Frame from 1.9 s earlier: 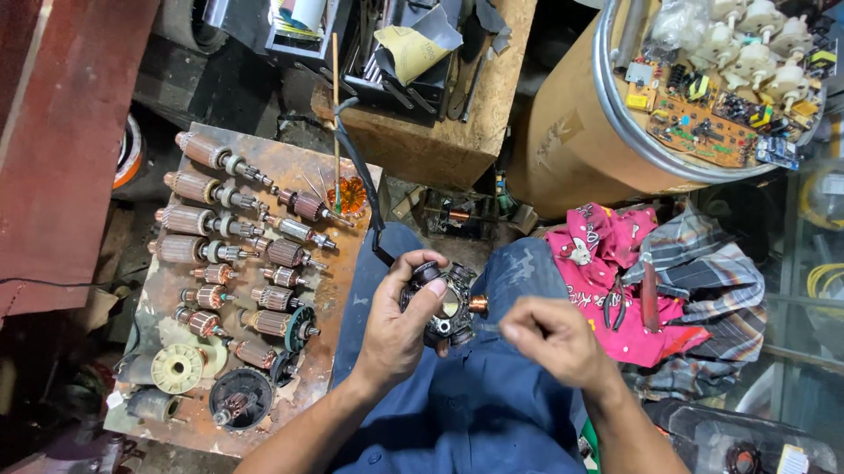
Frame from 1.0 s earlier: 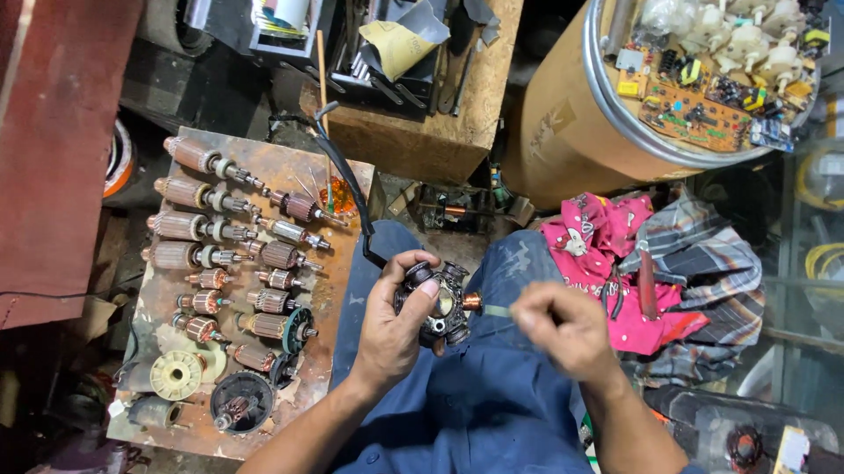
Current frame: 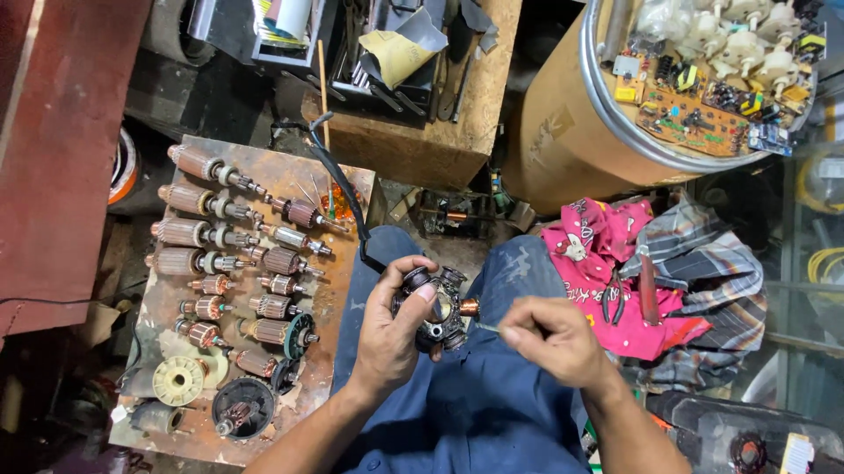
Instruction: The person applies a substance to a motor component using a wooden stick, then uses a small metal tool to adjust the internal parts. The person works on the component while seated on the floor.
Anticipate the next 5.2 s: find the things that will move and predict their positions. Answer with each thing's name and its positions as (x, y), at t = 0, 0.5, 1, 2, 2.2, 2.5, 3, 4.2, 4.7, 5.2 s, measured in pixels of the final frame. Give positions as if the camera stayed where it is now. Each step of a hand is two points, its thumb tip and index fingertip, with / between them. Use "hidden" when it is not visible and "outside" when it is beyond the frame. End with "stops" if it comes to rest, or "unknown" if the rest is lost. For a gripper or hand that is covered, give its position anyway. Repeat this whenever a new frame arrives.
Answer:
thin pale green stick tool: (489, 328) (500, 312) (491, 289) (489, 336) (493, 291) (496, 328) (497, 304) (492, 295) (490, 328) (498, 316)
right hand: (510, 336)/(509, 342) (528, 320)/(520, 319) (513, 299)/(510, 300) (504, 337)/(507, 349) (514, 300)/(511, 306) (516, 330)/(515, 337) (516, 310)/(513, 313) (510, 303)/(510, 308) (505, 330)/(509, 344) (521, 325)/(520, 326)

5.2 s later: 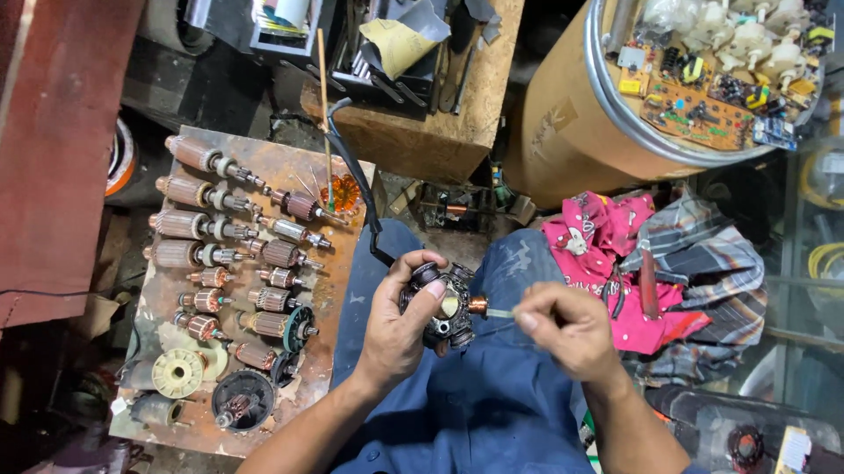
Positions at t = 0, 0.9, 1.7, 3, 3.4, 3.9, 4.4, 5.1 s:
thin pale green stick tool: (501, 313) (491, 295) (492, 324) (493, 287) (492, 288) (492, 313) (498, 307) (496, 318)
right hand: (524, 322)/(523, 323) (512, 305)/(510, 309) (508, 329)/(510, 339) (514, 299)/(512, 298) (514, 299)/(511, 301) (513, 321)/(514, 326) (520, 314)/(519, 314) (517, 328)/(515, 331)

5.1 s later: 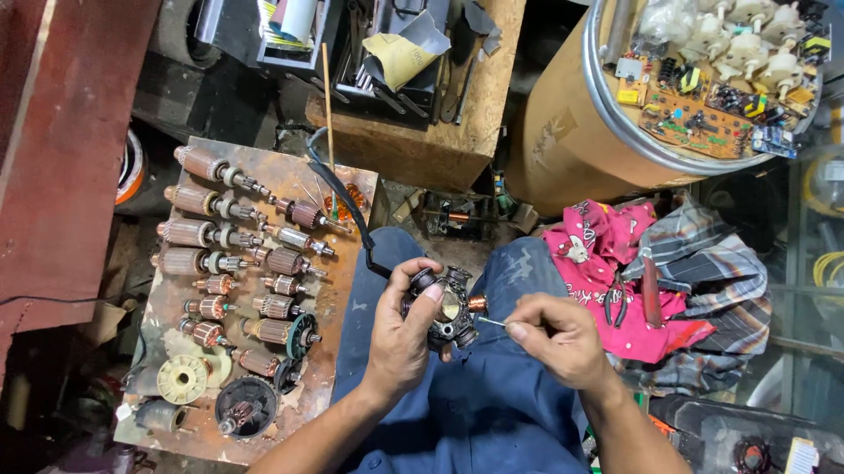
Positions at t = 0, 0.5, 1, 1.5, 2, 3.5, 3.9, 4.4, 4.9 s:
thin pale green stick tool: (493, 321) (493, 297) (490, 310) (490, 322) (494, 307) (490, 320) (489, 319) (488, 310) (485, 319)
right hand: (515, 331)/(513, 333) (516, 306)/(513, 304) (507, 316)/(505, 321) (513, 328)/(511, 331) (515, 311)/(510, 313) (513, 328)/(512, 329) (512, 326)/(510, 328) (510, 316)/(507, 318) (502, 325)/(501, 329)

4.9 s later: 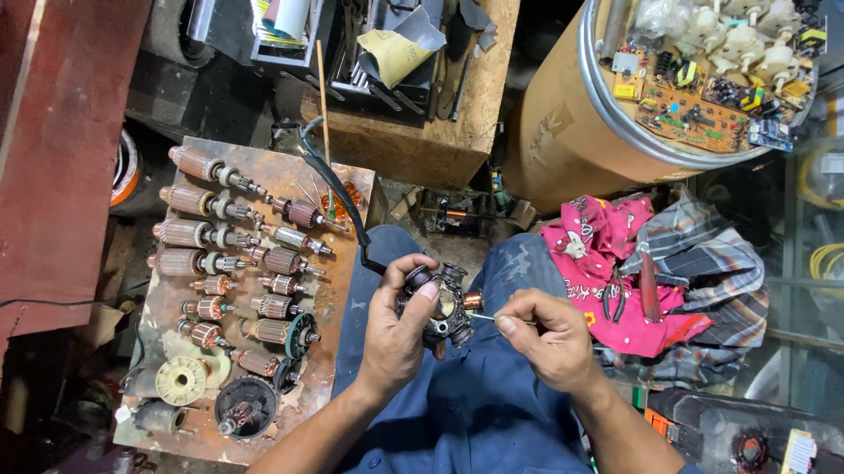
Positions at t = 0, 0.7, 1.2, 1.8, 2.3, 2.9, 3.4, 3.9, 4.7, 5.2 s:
left hand: (431, 290)/(434, 263) (430, 289)/(441, 266) (435, 302)/(435, 268) (424, 283)/(431, 256) (440, 305)/(444, 276) (421, 274)/(430, 256) (438, 301)/(439, 268) (433, 292)/(446, 267) (447, 310)/(448, 280) (420, 282)/(420, 260)
right hand: (503, 324)/(501, 328) (501, 311)/(498, 314) (503, 316)/(501, 319) (494, 317)/(491, 319) (502, 314)/(501, 317) (488, 311)/(484, 317) (499, 318)/(497, 323) (498, 309)/(495, 312) (500, 308)/(499, 314) (493, 315)/(493, 326)

